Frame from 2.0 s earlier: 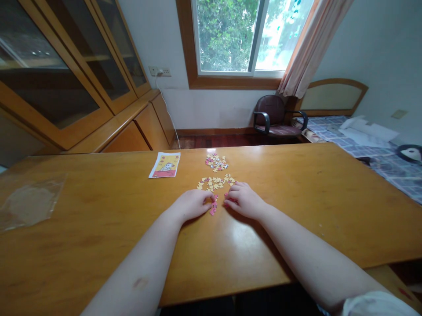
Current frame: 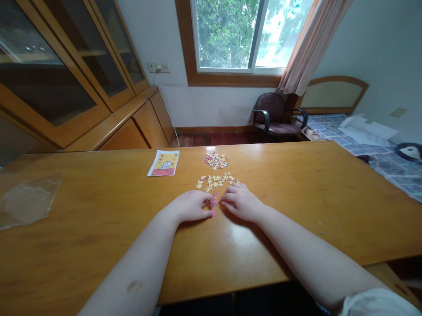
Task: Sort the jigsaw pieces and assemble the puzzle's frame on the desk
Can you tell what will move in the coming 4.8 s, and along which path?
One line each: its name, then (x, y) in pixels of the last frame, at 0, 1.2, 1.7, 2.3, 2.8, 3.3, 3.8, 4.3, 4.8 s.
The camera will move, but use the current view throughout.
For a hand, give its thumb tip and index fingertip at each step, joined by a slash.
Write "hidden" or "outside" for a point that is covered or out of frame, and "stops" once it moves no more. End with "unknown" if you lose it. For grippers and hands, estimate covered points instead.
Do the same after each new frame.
pink corner jigsaw piece: (213, 213) (219, 217) (216, 219) (222, 225) (221, 214) stops
left hand: (213, 213)/(213, 211) (214, 203)/(214, 201) (213, 203)/(216, 200) (221, 225)/(225, 221) (219, 217)/(218, 214) (221, 212)/(228, 206) (221, 205)/(229, 198) (217, 205)/(221, 204) (221, 217)/(218, 214)
right hand: (223, 203)/(222, 204) (239, 199)/(239, 199) (222, 220)/(217, 222) (232, 217)/(229, 218) (245, 206)/(243, 207) (237, 198)/(231, 199) (235, 204)/(229, 204) (231, 205)/(226, 205) (227, 208)/(225, 205)

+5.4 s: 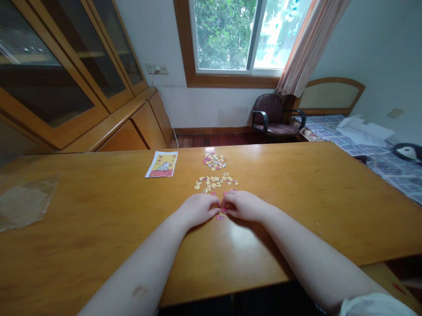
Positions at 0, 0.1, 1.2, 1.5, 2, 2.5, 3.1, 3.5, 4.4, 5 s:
left hand: (221, 210)/(219, 211) (223, 210)/(219, 211) (219, 212)/(215, 215) (218, 212)/(214, 216) (215, 215)/(212, 214) (219, 225)/(215, 208) (218, 218)/(216, 210) (220, 218)/(217, 210) (219, 217)/(217, 210) (216, 203)/(212, 200)

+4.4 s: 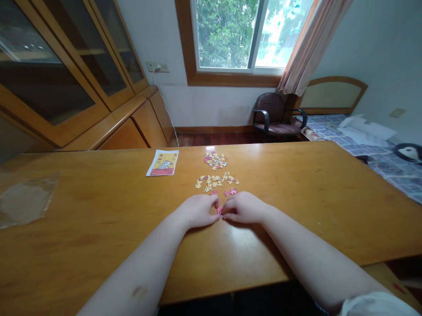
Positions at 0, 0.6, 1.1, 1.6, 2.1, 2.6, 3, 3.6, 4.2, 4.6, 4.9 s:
left hand: (220, 216)/(218, 209) (216, 202)/(213, 199) (210, 193)/(208, 194) (214, 199)/(210, 201) (214, 198)/(210, 201) (214, 198)/(210, 201) (214, 197)/(210, 201) (215, 197)/(215, 199) (220, 199)/(219, 201) (218, 197)/(215, 200) (219, 198)/(215, 201)
right hand: (225, 218)/(222, 216) (240, 185)/(238, 185) (242, 190)/(238, 189) (240, 191)/(239, 190) (242, 199)/(241, 201) (241, 199)/(241, 198) (243, 201)/(241, 197) (230, 199)/(227, 199) (225, 202)/(225, 202) stops

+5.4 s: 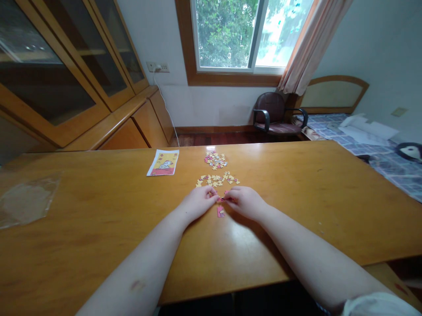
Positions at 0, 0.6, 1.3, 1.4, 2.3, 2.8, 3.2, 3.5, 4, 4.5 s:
left hand: (218, 198)/(216, 200) (221, 212)/(214, 209) (222, 210)/(217, 206) (222, 212)/(217, 206) (222, 213)/(217, 206) (222, 213)/(216, 206) (222, 214)/(216, 205) (222, 213)/(216, 206) (222, 212)/(218, 206) (219, 218)/(221, 203)
right hand: (225, 202)/(224, 202) (226, 205)/(224, 206) (226, 204)/(223, 205) (225, 206)/(222, 206) (226, 206)/(224, 207) (226, 205)/(224, 206) (225, 204)/(223, 206) (226, 206)/(224, 208) (227, 203)/(224, 204) (228, 195)/(226, 193)

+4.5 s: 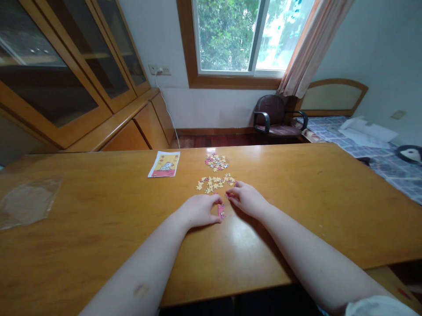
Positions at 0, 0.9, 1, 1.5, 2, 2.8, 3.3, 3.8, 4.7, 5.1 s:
pink jigsaw piece: (228, 196) (228, 208) (228, 208) (228, 211) (226, 214) (225, 215) stops
pink jigsaw piece: hidden hidden hidden hidden hidden hidden hidden (234, 199) (242, 196) (237, 212)
left hand: (220, 220)/(222, 205) (218, 219)/(218, 207) (218, 218)/(218, 207) (218, 219)/(218, 207) (219, 219)/(217, 207) (219, 218)/(217, 207) (219, 218)/(217, 207) (218, 220)/(217, 206) (209, 200)/(207, 198) (210, 202)/(210, 199)
right hand: (229, 197)/(227, 195) (228, 209)/(227, 207) (228, 210)/(227, 208) (231, 214)/(228, 212) (229, 216)/(226, 213) (226, 217)/(225, 214) (226, 216)/(225, 215) (236, 197)/(235, 199) (243, 211)/(246, 205) (238, 216)/(239, 212)

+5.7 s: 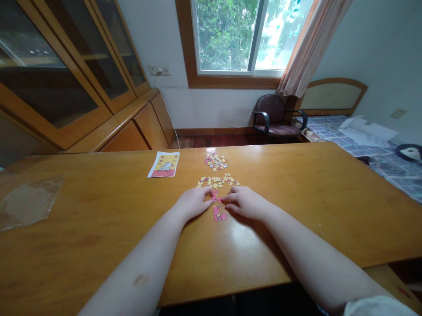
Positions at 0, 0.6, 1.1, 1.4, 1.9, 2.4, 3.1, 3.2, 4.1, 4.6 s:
pink jigsaw piece: (215, 200) (215, 200) (215, 200) (215, 200) (215, 199) (215, 198) (216, 199) (216, 200) (223, 201) (224, 200)
left hand: (214, 199)/(213, 197) (216, 200)/(217, 196) (213, 198)/(215, 198) (214, 198)/(215, 198) (212, 197)/(214, 197) (213, 198)/(215, 197) (216, 199)/(215, 198) (216, 200)/(214, 198) (223, 198)/(222, 194) (222, 198)/(223, 194)
right hand: (228, 206)/(222, 201) (231, 199)/(228, 198) (235, 196)/(230, 194) (228, 202)/(220, 200) (233, 196)/(225, 198) (231, 198)/(230, 198) (244, 183)/(243, 187) (241, 184)/(242, 188) (225, 200)/(226, 202) (228, 199)/(230, 202)

